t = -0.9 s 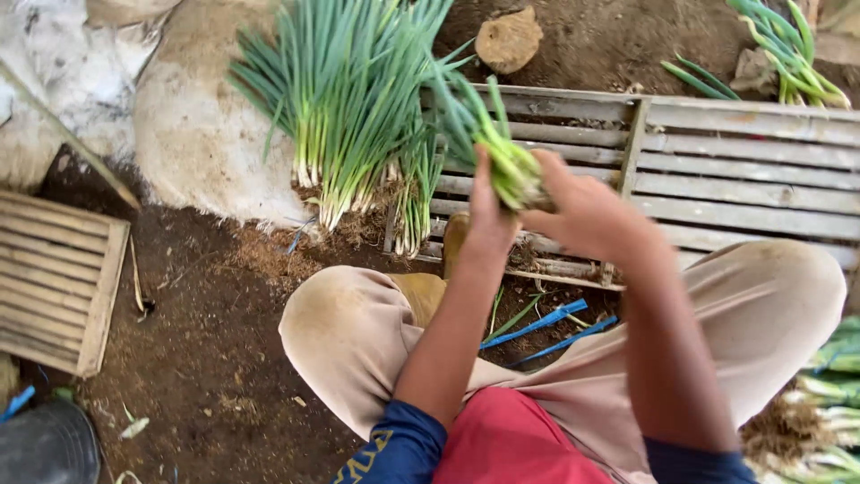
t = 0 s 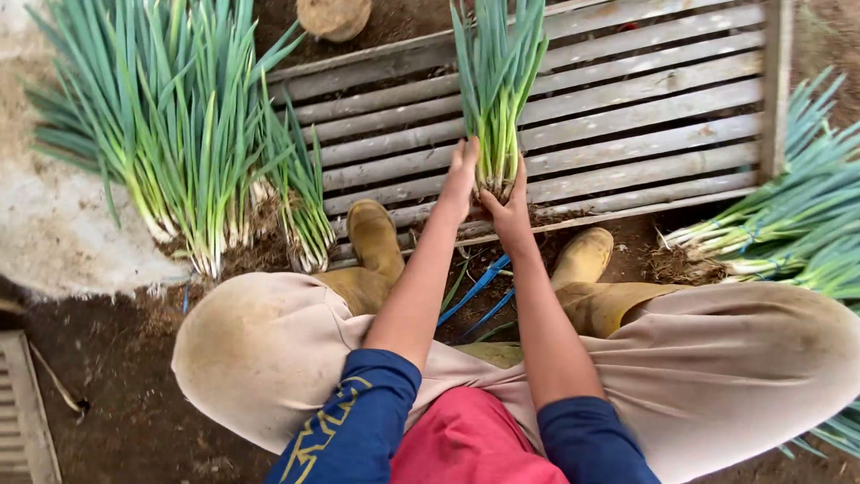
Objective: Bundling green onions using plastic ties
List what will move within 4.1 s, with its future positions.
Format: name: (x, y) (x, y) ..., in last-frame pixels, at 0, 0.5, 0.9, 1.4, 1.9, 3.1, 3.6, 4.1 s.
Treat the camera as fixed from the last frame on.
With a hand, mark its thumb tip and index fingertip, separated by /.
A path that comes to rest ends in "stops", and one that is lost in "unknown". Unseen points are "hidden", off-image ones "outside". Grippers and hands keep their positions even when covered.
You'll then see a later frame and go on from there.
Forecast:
bunch of green onions: (497, 94) (492, 142) (489, 153) (488, 158) (494, 161) (548, 146) (602, 151) (612, 149)
left hand: (475, 129)/(462, 136) (480, 205)/(467, 191) (493, 220)/(483, 211) (487, 216)/(481, 212) (501, 203)/(496, 219) (540, 171)/(542, 183) (584, 161)/(591, 173) (559, 152)/(570, 166)
right hand: (486, 187)/(521, 151) (493, 224)/(511, 211) (489, 224)/(492, 218) (484, 221)/(490, 211) (488, 220)/(491, 214) (549, 191)/(553, 185) (626, 192)/(628, 177) (658, 190)/(643, 176)

